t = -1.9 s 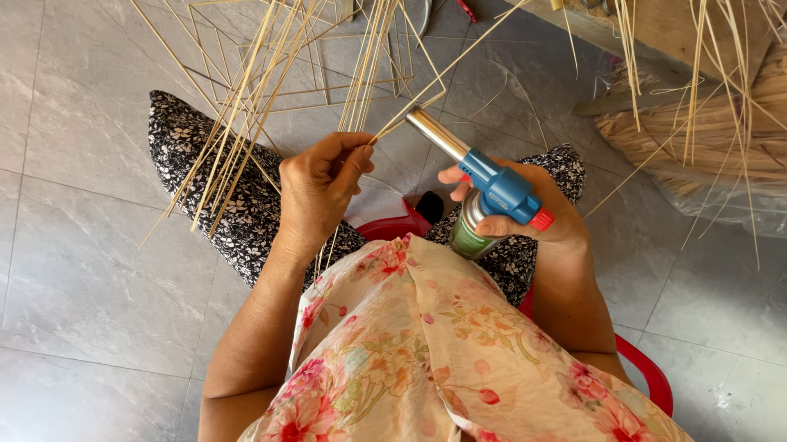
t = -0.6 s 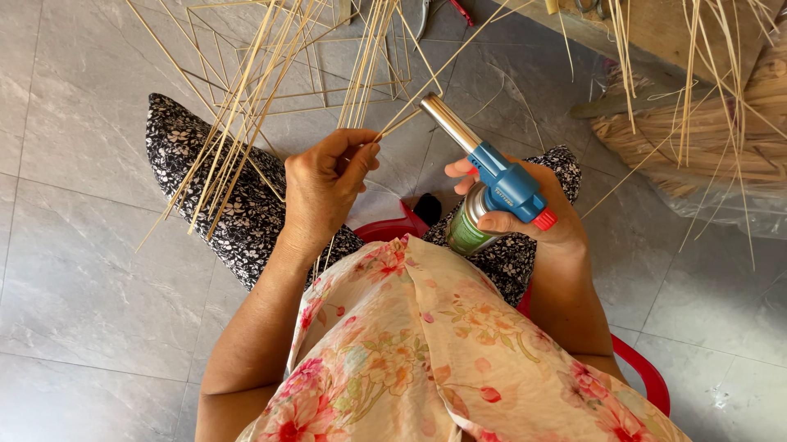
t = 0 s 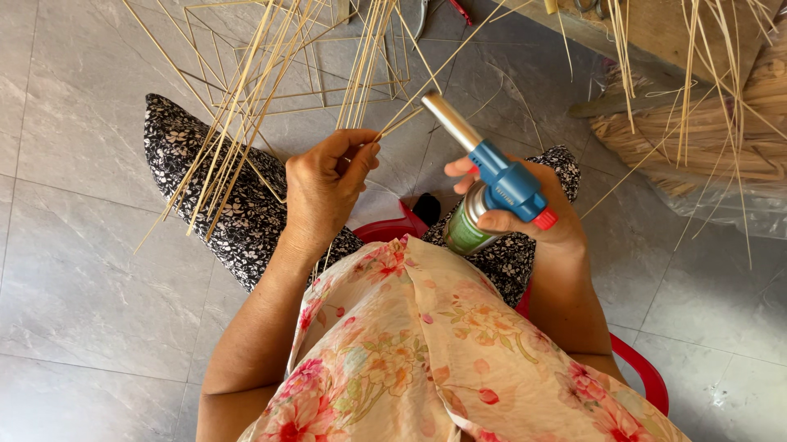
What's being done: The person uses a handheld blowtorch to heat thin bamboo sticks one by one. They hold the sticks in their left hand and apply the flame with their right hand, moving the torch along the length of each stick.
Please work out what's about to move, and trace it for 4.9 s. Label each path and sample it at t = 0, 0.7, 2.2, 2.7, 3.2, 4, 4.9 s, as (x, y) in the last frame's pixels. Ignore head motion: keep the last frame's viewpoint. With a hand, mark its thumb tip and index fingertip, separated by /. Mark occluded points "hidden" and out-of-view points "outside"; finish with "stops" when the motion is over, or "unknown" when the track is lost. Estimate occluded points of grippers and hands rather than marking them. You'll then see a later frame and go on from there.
blue blowtorch on green gas canister: (492, 192) (486, 194) (485, 196) (512, 180) (494, 188) (483, 156) (490, 183)
thin bamboo stick: (443, 66) (442, 66) (442, 65) (427, 65) (425, 64) (472, 79) (429, 68)
left hand: (374, 146)/(374, 136) (374, 144)/(370, 131) (378, 141)/(375, 131) (380, 141)/(385, 133) (382, 138)/(388, 131) (395, 162)/(399, 155) (383, 137)/(385, 129)
right hand: (480, 223)/(467, 165) (475, 226)/(461, 170) (474, 228)/(461, 172) (508, 206)/(493, 148) (485, 221)/(470, 161) (473, 187)/(461, 120) (478, 213)/(467, 158)

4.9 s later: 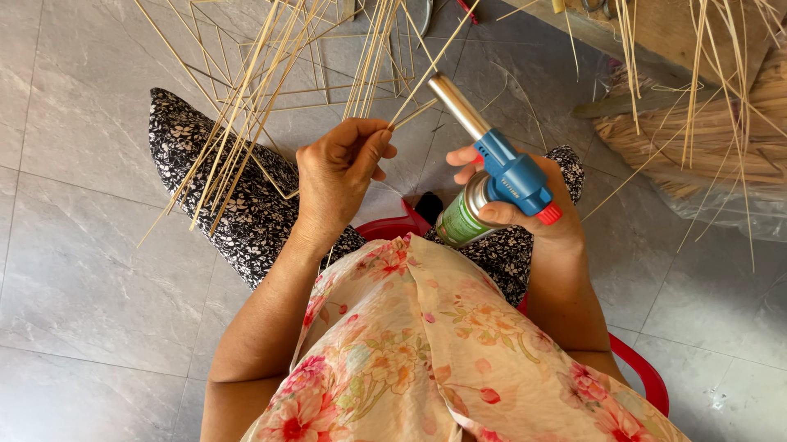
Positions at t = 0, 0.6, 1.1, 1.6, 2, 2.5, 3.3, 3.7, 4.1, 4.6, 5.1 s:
blue blowtorch on green gas canister: (493, 182) (506, 178) (510, 179) (515, 176) (508, 168) (482, 142) (473, 136) (475, 134) (471, 138) (479, 141) (482, 143)
left hand: (385, 134)/(387, 127) (386, 137)/(389, 129) (324, 123)/(329, 121) (295, 148)/(295, 149) (384, 183)/(367, 138) (483, 209)/(449, 97) (480, 197)/(439, 90) (478, 189)/(440, 89) (495, 200)/(446, 91) (492, 186)/(458, 88) (488, 190)/(465, 93)
right hand: (481, 212)/(470, 156) (495, 205)/(483, 146) (503, 204)/(493, 150) (511, 200)/(500, 144) (501, 195)/(489, 132) (506, 194)/(544, 120) (500, 168)/(532, 153) (509, 156)/(534, 156) (499, 167)/(529, 158) (534, 164)/(501, 188) (518, 170)/(505, 194)

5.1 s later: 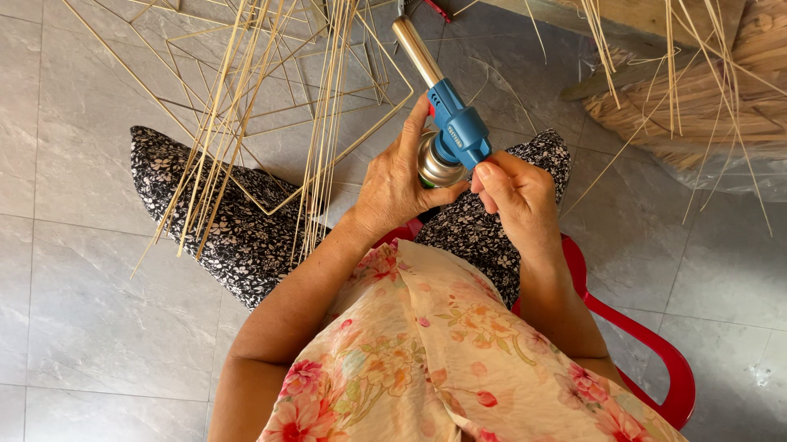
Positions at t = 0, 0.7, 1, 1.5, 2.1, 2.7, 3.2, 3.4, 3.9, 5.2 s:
blue blowtorch on green gas canister: (449, 141) (452, 143) (476, 161) (475, 162) (466, 154) (465, 152) (465, 153) (465, 153) (467, 153) (467, 162)
left hand: (464, 187)/(425, 94) (472, 196)/(421, 86) (477, 219)/(443, 88) (469, 216)/(449, 87) (468, 207)/(454, 97) (472, 207)/(455, 97) (471, 207)/(454, 97) (470, 207)/(455, 98) (473, 206)/(455, 97) (469, 212)/(451, 99)
right hand: (486, 164)/(479, 189) (471, 189)/(494, 147) (447, 204)/(462, 118) (443, 183)/(461, 135) (478, 196)/(509, 180) (476, 193)/(510, 184) (477, 192)/(511, 184) (478, 192)/(511, 185) (482, 191)/(512, 185) (461, 214)/(509, 144)

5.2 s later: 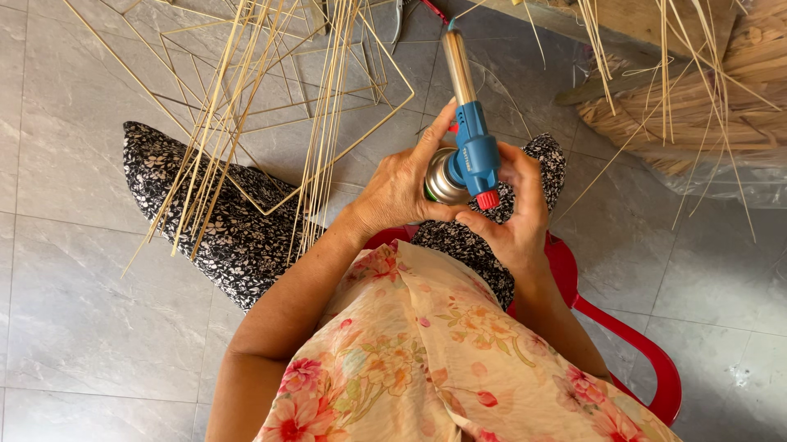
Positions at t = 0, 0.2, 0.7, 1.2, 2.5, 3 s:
blue blowtorch on green gas canister: (465, 163) (467, 169) (469, 171) (470, 173) (482, 177) (481, 175)
left hand: (466, 213)/(449, 100) (466, 226)/(450, 109) (468, 221)/(456, 111) (472, 221)/(457, 111) (473, 227)/(452, 110) (315, 170)/(301, 140)
right hand: (458, 215)/(506, 146) (456, 218)/(495, 145) (472, 216)/(514, 204) (478, 214)/(515, 211) (458, 198)/(479, 142) (461, 181)/(479, 131)

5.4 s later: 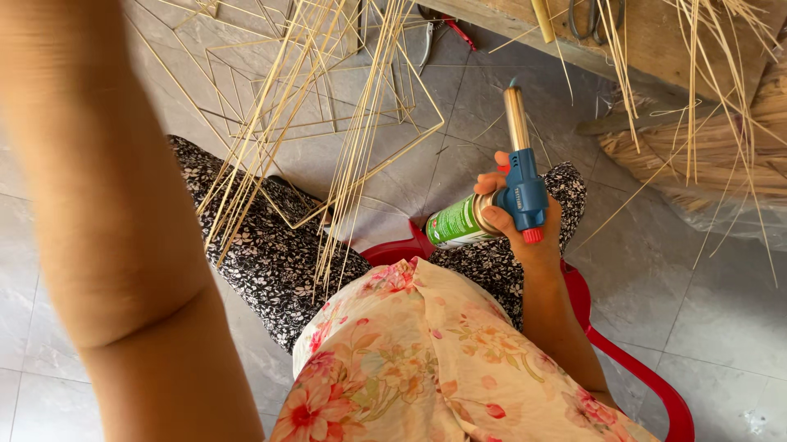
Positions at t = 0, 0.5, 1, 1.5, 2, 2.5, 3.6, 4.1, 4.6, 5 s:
blue blowtorch on green gas canister: (507, 201) (503, 201) (511, 207) (511, 209) (500, 209) (497, 210) (501, 210) (507, 206) (524, 205) (546, 178)
thin bamboo stick: hidden hidden hidden hidden hidden hidden (391, 123) (356, 101) (420, 96) (460, 86)
right hand: (485, 208)/(503, 159) (481, 208)/(500, 159) (490, 212)/(510, 165) (490, 214)/(512, 168) (479, 215)/(498, 167) (476, 216)/(496, 168) (478, 215)/(498, 168) (486, 209)/(505, 161) (513, 221)/(514, 166) (531, 186)/(535, 140)

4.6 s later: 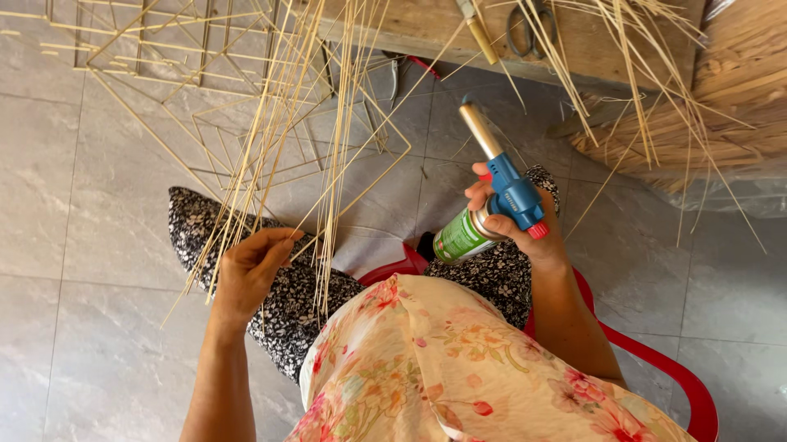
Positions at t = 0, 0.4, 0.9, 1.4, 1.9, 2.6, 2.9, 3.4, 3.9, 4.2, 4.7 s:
blue blowtorch on green gas canister: (497, 205) (514, 178) (550, 138) (528, 159) (510, 182) (478, 208) (491, 193) (458, 220) (449, 223) (461, 206) (436, 193)
thin bamboo stick: (387, 120) (423, 107) (430, 111) (424, 119) (419, 116) (416, 113) (416, 110) (412, 107) (411, 102) (407, 88) (451, 109)
left hand: (289, 243)/(296, 232) (291, 248)/(299, 236) (291, 252)/(299, 240) (296, 249)/(303, 239) (300, 242)/(307, 233) (305, 231)/(313, 223) (308, 227)/(316, 219) (323, 208)/(331, 203) (328, 198)/(337, 192) (336, 189)/(343, 183) (388, 193)/(396, 187)
right hand: (488, 221)/(482, 171) (501, 187)/(498, 145) (539, 135)/(539, 96) (515, 163)/(511, 121) (494, 193)/(488, 150) (469, 227)/(458, 198) (478, 206)/(470, 167) (451, 240)/(433, 200) (441, 246)/(424, 205) (454, 223)/(441, 184) (428, 211)/(414, 156)

